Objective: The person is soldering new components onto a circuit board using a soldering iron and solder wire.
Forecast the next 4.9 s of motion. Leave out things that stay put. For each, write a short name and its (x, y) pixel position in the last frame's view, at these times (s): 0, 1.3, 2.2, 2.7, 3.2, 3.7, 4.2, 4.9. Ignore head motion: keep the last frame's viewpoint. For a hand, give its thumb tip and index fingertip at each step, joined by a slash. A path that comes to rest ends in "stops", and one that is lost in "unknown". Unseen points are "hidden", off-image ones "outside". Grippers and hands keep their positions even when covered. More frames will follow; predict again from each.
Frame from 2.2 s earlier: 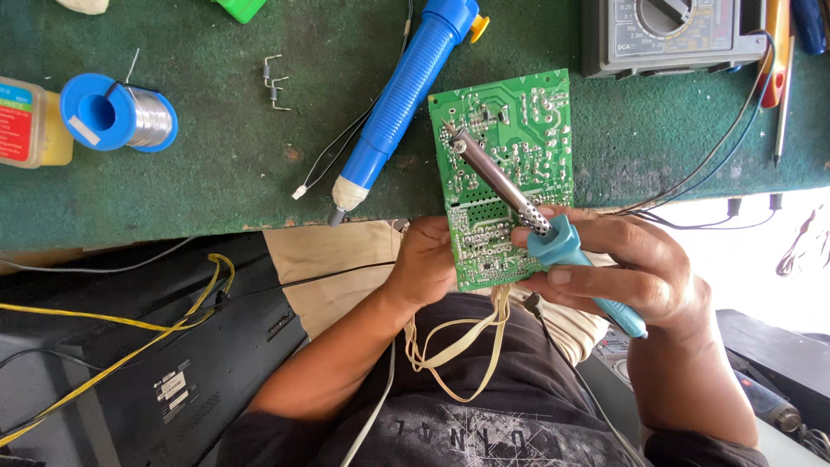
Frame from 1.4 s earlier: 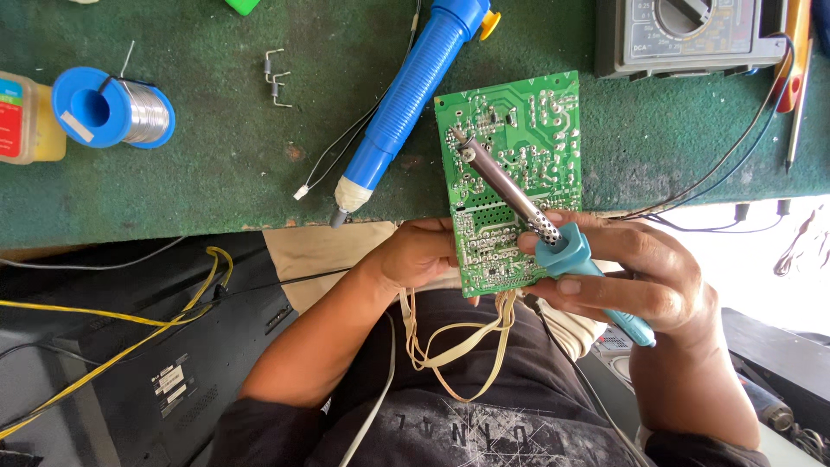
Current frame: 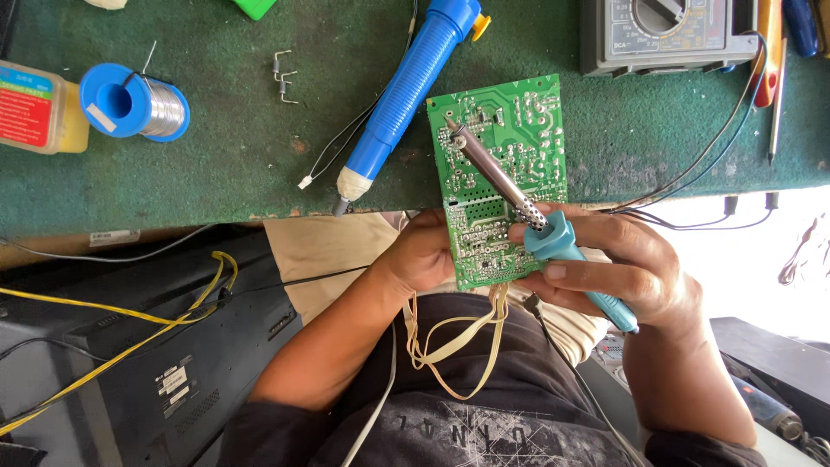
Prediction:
soldering iron with light blue handle: (547, 237) (529, 234) (533, 236) (535, 237) (532, 233) (530, 233) (530, 232) (545, 221)
left hand: (477, 223)/(485, 198) (479, 241)/(492, 227) (480, 226)/(504, 218) (480, 220)/(503, 211) (474, 224)/(488, 216) (481, 207)/(494, 193) (484, 211)/(494, 201) (480, 215)/(484, 212)
right hand: (528, 290)/(557, 273) (540, 283)/(541, 268) (539, 286)/(545, 269) (536, 285)/(546, 268) (539, 284)/(546, 266) (539, 287)/(545, 268) (535, 284)/(544, 267) (532, 270)/(543, 260)

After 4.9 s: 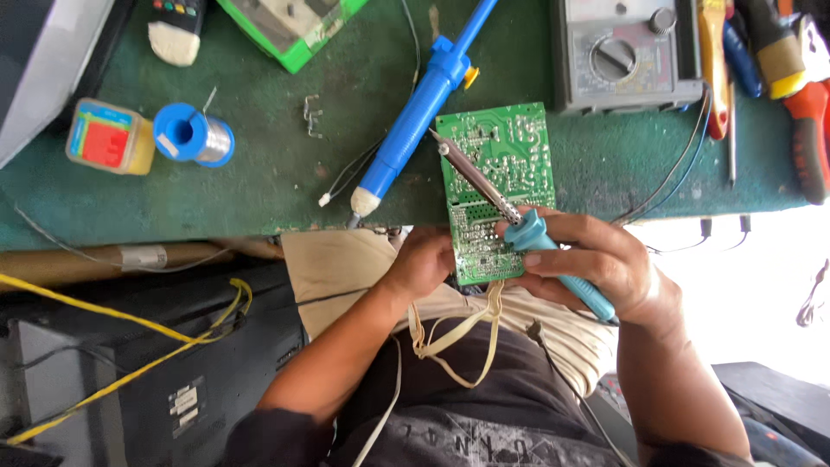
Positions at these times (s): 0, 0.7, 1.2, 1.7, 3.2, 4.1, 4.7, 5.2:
green circuit board with cream wires: (498, 193) (502, 158) (502, 158) (502, 158) (502, 158) (499, 163) outside hidden
soldering iron with light blue handle: (527, 231) (672, 200) outside outside outside hidden hidden outside
left hand: (476, 235)/(480, 232) (396, 270)/(398, 253) (289, 124)/(294, 116) (315, 122)/(291, 97) (310, 133)/(301, 121) (296, 122)/(289, 118) stops
right hand: (518, 276)/(525, 263) (593, 273)/(622, 239) unknown

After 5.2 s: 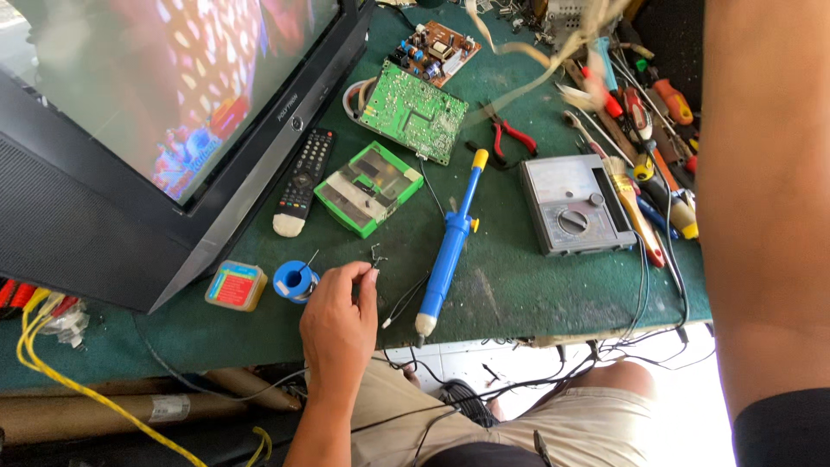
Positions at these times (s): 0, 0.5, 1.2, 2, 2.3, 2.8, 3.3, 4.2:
small component with wire leads: hidden hidden hidden (371, 274) (379, 273) (387, 277) (388, 281) (388, 288)
left hand: (371, 274)/(369, 272) (369, 275)/(367, 270) (366, 270)/(367, 258) (367, 283)/(366, 277) (374, 287)/(367, 277) (391, 293)/(381, 276) (371, 291)/(367, 277) (385, 299)/(378, 290)

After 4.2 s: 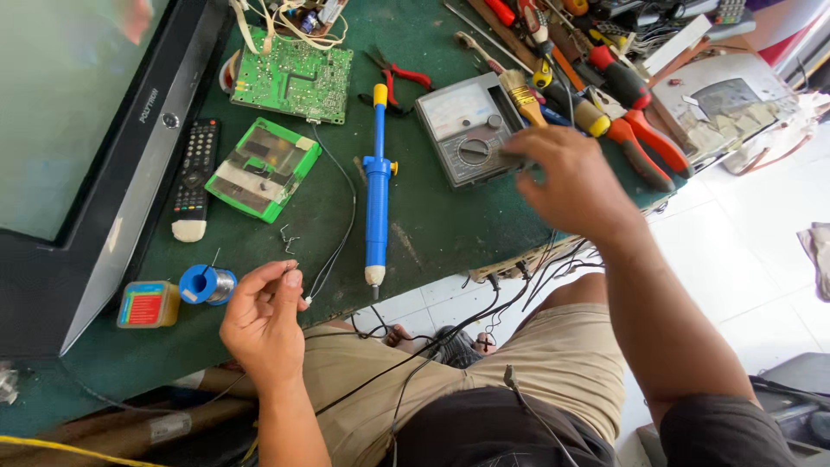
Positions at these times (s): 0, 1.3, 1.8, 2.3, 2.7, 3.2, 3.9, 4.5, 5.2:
small component with wire leads: (293, 265) (291, 266) (289, 269) (285, 254) (268, 265) (364, 319) (422, 334) (448, 351) (459, 340)
small flat metal blade: hidden (560, 146) (554, 145) (541, 160) (488, 243) (486, 236) (503, 243) (457, 354) (467, 334)
left hand: (292, 276)/(283, 270) (293, 276)/(281, 268) (291, 278)/(280, 271) (291, 273)/(283, 263) (272, 280)/(262, 273) (363, 328)/(352, 323) (426, 345)/(412, 331) (446, 363)/(421, 348) (456, 350)/(432, 339)
right hand: (519, 173)/(508, 141) (570, 191)/(567, 174) (565, 159)/(566, 148) (568, 158)/(564, 153) (506, 250)/(508, 231) (494, 250)/(488, 234) (518, 249)/(512, 242) (472, 343)/(474, 347) (479, 340)/(474, 344)

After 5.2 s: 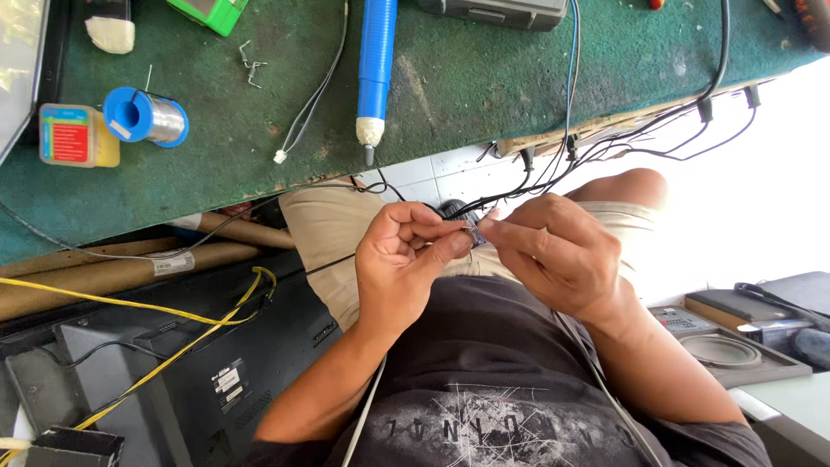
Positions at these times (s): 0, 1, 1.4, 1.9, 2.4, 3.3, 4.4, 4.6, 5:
small flat metal blade: (482, 224) (466, 222) (466, 204) (466, 196) (514, 192) (520, 192) (487, 228) (484, 209) (477, 232)
left hand: (464, 238)/(436, 220) (458, 241)/(425, 224) (454, 237)/(420, 216) (451, 232)/(424, 213) (459, 230)/(434, 218) (461, 246)/(447, 217) (461, 241)/(435, 221) (459, 235)/(438, 217) (456, 236)/(446, 216)
right hand: (496, 232)/(489, 237) (486, 225)/(480, 226) (488, 216)/(484, 219) (492, 212)/(489, 216) (516, 201)/(514, 189) (496, 224)/(502, 187) (502, 221)/(501, 232) (500, 220)/(507, 235) (500, 232)/(501, 235)

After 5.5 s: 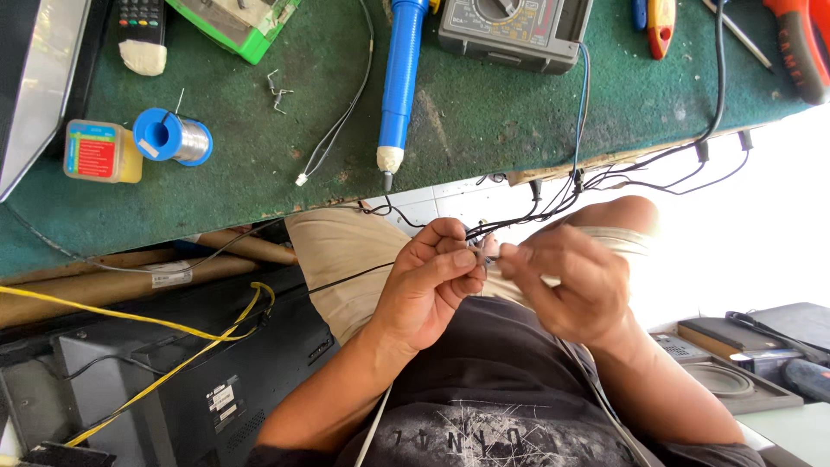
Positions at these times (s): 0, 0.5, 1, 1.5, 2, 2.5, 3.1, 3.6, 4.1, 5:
small component with wire leads: (476, 252) (478, 249) (478, 243) (479, 240) (480, 248) (478, 244) (489, 246) (486, 236) (484, 233) (469, 226)
small flat metal blade: (493, 257) (493, 249) (495, 240) (499, 236) (518, 221) (509, 221) (501, 243) (497, 232) (496, 233) (503, 213)
left hand: (466, 260)/(460, 240) (479, 262)/(451, 246) (475, 240)/(472, 258) (478, 238)/(473, 257) (478, 257)/(448, 246) (473, 253)/(463, 238) (480, 253)/(481, 238) (479, 244)/(481, 230) (475, 241)/(476, 226) (464, 232)/(469, 219)
right hand: (511, 251)/(521, 261) (510, 253)/(506, 255) (513, 250)/(511, 259) (512, 248)/(516, 263) (532, 241)/(536, 249) (518, 232)/(538, 251) (510, 243)/(517, 253) (515, 239)/(515, 247) (515, 233)/(515, 247) (519, 224)/(522, 230)

